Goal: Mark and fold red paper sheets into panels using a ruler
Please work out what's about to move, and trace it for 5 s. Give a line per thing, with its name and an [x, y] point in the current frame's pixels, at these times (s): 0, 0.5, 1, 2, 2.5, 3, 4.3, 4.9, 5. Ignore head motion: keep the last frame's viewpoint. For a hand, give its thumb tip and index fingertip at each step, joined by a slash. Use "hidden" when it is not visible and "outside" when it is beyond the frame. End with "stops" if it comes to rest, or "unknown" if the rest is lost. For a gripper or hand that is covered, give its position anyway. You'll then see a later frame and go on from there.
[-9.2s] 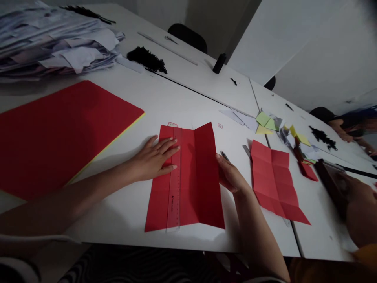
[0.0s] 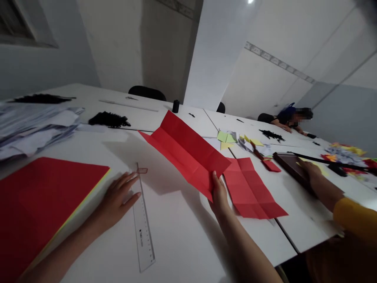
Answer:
creased red paper sheet: [187, 155] [156, 185] [163, 200] [172, 211] [168, 205] [175, 264] outside outside outside
left hand: [139, 194]/[141, 177] [145, 181]/[143, 174] [149, 195]/[148, 194] [150, 195]/[155, 194] [142, 194]/[146, 197] [156, 217]/[164, 230] [160, 248]/[159, 258] [154, 258]/[147, 266] [162, 263]/[156, 270]
right hand: [214, 170]/[209, 168] [188, 191]/[181, 191] [201, 183]/[193, 176] [200, 190]/[194, 190] [207, 179]/[194, 191] [188, 218]/[184, 226] [177, 247]/[183, 254] [202, 237]/[198, 238] [195, 249]/[190, 248]

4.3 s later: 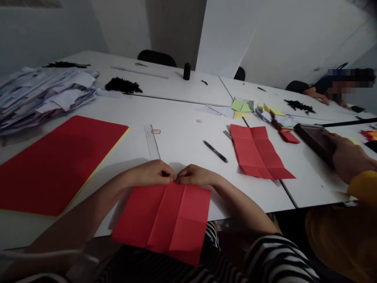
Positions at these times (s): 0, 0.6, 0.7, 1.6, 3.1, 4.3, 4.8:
creased red paper sheet: [165, 218] [159, 218] [166, 221] [177, 177] [175, 153] [165, 138] [166, 139]
left hand: [167, 181]/[166, 188] [161, 184]/[157, 189] [167, 187]/[163, 192] [129, 170]/[136, 168] [155, 139]/[149, 135] unknown
right hand: [181, 183]/[185, 187] [201, 178]/[198, 179] [194, 183]/[190, 184] [212, 164]/[207, 163] [199, 138]/[194, 144] [186, 145]/[179, 153] [187, 145]/[184, 156]

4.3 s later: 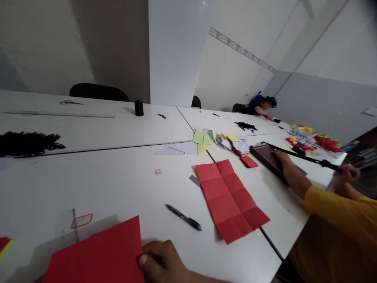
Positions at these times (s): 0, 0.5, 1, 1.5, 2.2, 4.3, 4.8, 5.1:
creased red paper sheet: [100, 258] [103, 261] outside outside outside [120, 265] [121, 258] [121, 267]
right hand: [142, 259]/[133, 269] [144, 254]/[143, 271] [151, 256]/[154, 273] [154, 266]/[155, 275] [157, 265]/[146, 263] [178, 215]/[167, 224] [181, 215]/[171, 220] [182, 223]/[178, 229]

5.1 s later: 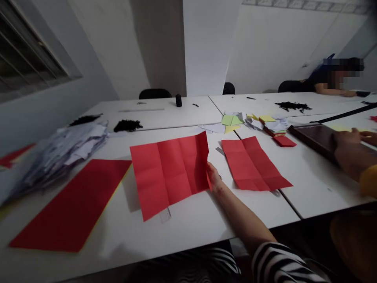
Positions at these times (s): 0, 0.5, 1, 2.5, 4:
creased red paper sheet: [172, 171] [171, 173] [168, 182] [166, 169] [180, 152]
right hand: [203, 162]/[200, 164] [202, 162]/[198, 166] [200, 165]/[196, 167] [198, 167]/[198, 169] [186, 164]/[185, 168]

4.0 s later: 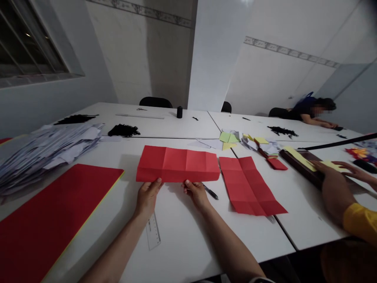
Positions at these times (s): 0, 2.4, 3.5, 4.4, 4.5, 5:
creased red paper sheet: [178, 165] [225, 177] stops
left hand: [161, 178]/[159, 176] [155, 185]/[147, 174] [146, 186]/[148, 179] [142, 179]/[145, 180] [143, 179]/[145, 181] [144, 176]/[145, 179]
right hand: [186, 181]/[184, 185] [192, 214]/[188, 215] unknown

